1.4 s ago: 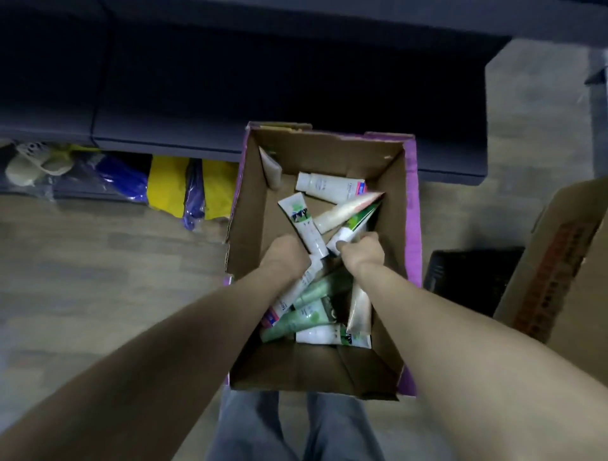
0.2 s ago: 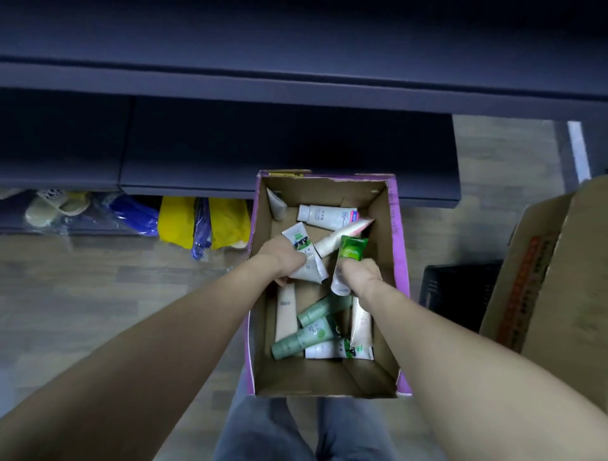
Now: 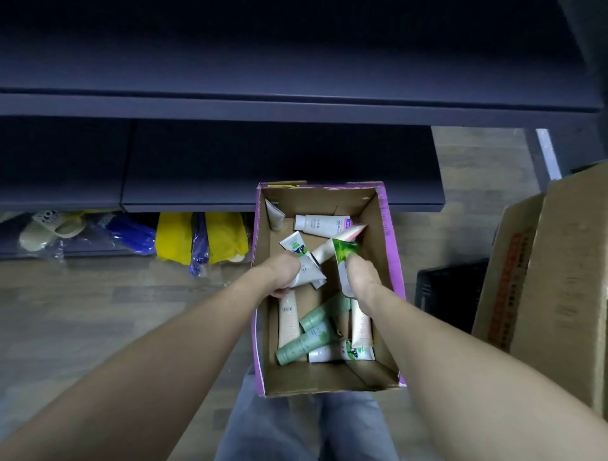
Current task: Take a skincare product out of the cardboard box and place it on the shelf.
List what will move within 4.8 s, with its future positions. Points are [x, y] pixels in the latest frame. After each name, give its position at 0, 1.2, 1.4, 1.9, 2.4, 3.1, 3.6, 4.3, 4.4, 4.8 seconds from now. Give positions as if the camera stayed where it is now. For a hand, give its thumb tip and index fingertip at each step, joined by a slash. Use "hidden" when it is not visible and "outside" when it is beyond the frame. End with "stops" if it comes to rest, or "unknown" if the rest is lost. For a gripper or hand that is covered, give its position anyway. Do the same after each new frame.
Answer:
white facial wash tube with pink and blue label: [304, 271] [341, 136] outside hidden hidden hidden hidden hidden hidden hidden
bright green tube with white base: [346, 264] [448, 115] outside hidden hidden hidden hidden hidden hidden hidden
left hand: [288, 270]/[298, 263] [362, 214]/[294, 171] [413, 88]/outside unknown
right hand: [347, 257]/[344, 265] [448, 177]/[495, 136] [534, 73]/outside unknown

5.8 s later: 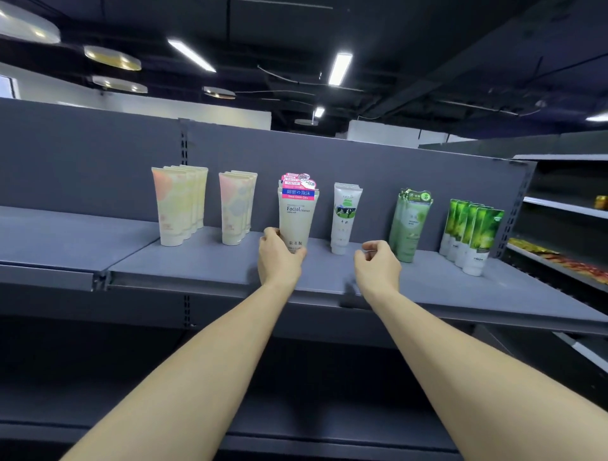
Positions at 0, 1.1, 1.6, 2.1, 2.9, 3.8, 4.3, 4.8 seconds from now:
left hand: [303, 249]/[281, 235] [355, 364]/[335, 347] outside outside outside outside outside outside
right hand: [364, 250]/[364, 246] [402, 346]/[424, 336] outside outside outside outside outside outside

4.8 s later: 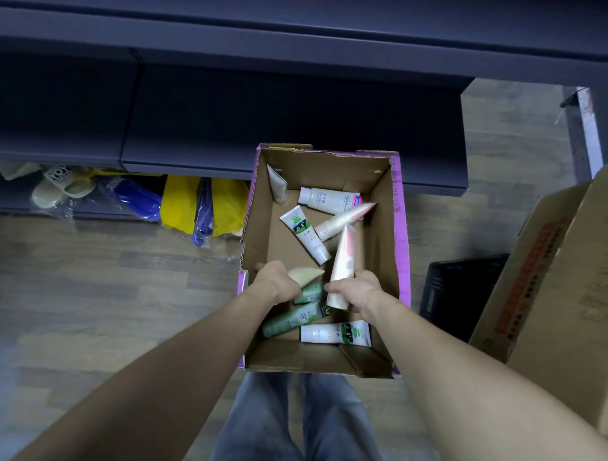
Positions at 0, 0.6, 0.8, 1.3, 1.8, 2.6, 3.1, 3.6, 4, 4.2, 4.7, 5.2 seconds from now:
yellow and peach pastel tube: [302, 277] [300, 246] [302, 245] [303, 251] [277, 249] hidden hidden hidden hidden hidden hidden hidden
pink and grey pastel tube: [342, 266] [350, 249] [356, 255] [360, 264] [388, 272] hidden hidden hidden hidden hidden hidden hidden
left hand: [295, 292]/[281, 278] [299, 269]/[279, 252] [303, 279]/[283, 254] [308, 281]/[289, 262] [298, 276]/[258, 233] unknown
right hand: [324, 288]/[340, 283] [337, 272]/[358, 265] [335, 275]/[363, 272] [343, 282]/[369, 268] [369, 285]/[400, 265] unknown

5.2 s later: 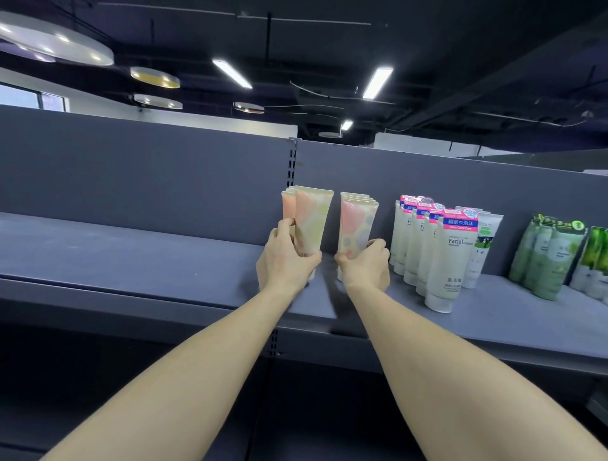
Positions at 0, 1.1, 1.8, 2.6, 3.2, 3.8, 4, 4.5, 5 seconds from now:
yellow and peach pastel tube: [311, 223] [296, 227] [293, 236] stops
left hand: [317, 249]/[296, 223] [296, 256]/[278, 234] [321, 285]/[310, 282] outside outside outside outside outside outside
right hand: [341, 253]/[367, 249] [347, 264]/[377, 250] [377, 291]/[385, 284] outside outside outside outside outside outside

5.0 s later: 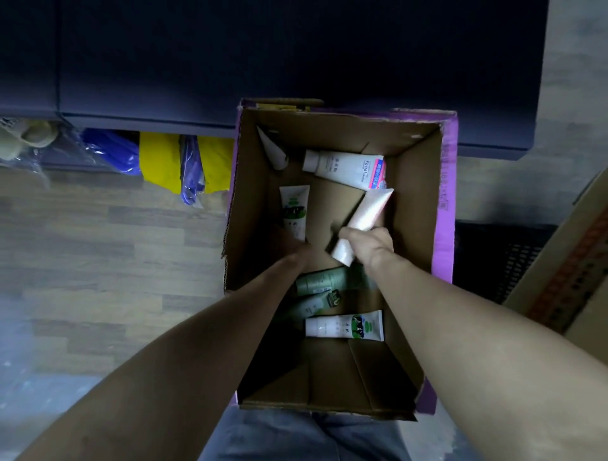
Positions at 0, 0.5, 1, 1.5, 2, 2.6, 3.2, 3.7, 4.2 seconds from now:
pink and grey pastel tube: [363, 224] [364, 222] [369, 242] [442, 230] hidden hidden hidden hidden hidden
white tube with green cow label: [295, 215] [304, 230] [302, 235] [295, 194] hidden hidden hidden hidden hidden
left hand: [307, 237]/[271, 222] [314, 264]/[292, 253] [318, 279]/[282, 256] [321, 267]/[261, 228] unknown
right hand: [338, 227]/[359, 231] [356, 242]/[379, 238] [358, 275]/[387, 257] [405, 278]/[457, 265] unknown

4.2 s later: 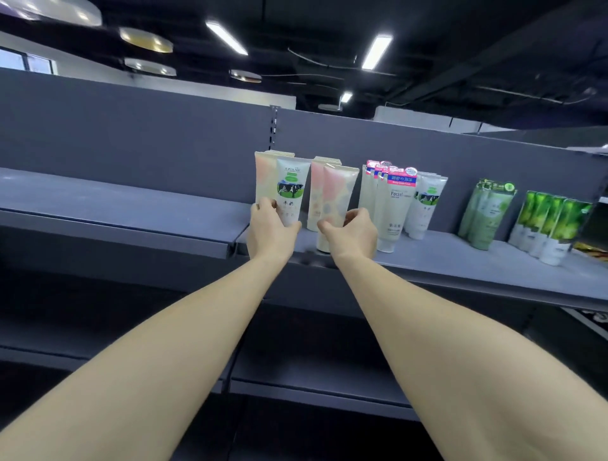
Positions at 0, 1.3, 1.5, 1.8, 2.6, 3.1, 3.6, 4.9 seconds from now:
pink and grey pastel tube: [335, 202] [322, 202] stops
white tube with green cow label: [291, 191] [304, 193] [321, 196] [379, 200] [448, 215] [429, 205] [422, 203] [418, 211]
left hand: [298, 221]/[278, 205] [307, 222]/[288, 205] [326, 227]/[305, 209] [391, 234]/[367, 214] [477, 246]/[455, 232] [448, 232]/[429, 219] [436, 227]/[420, 216] [472, 279]/[460, 266]
right hand: [323, 218]/[345, 216] [328, 218]/[342, 221] [347, 225]/[356, 230] [404, 234]/[411, 242] [511, 241]/[511, 245] [479, 227]/[479, 227] [469, 233]/[466, 228] [538, 296]/[543, 288]

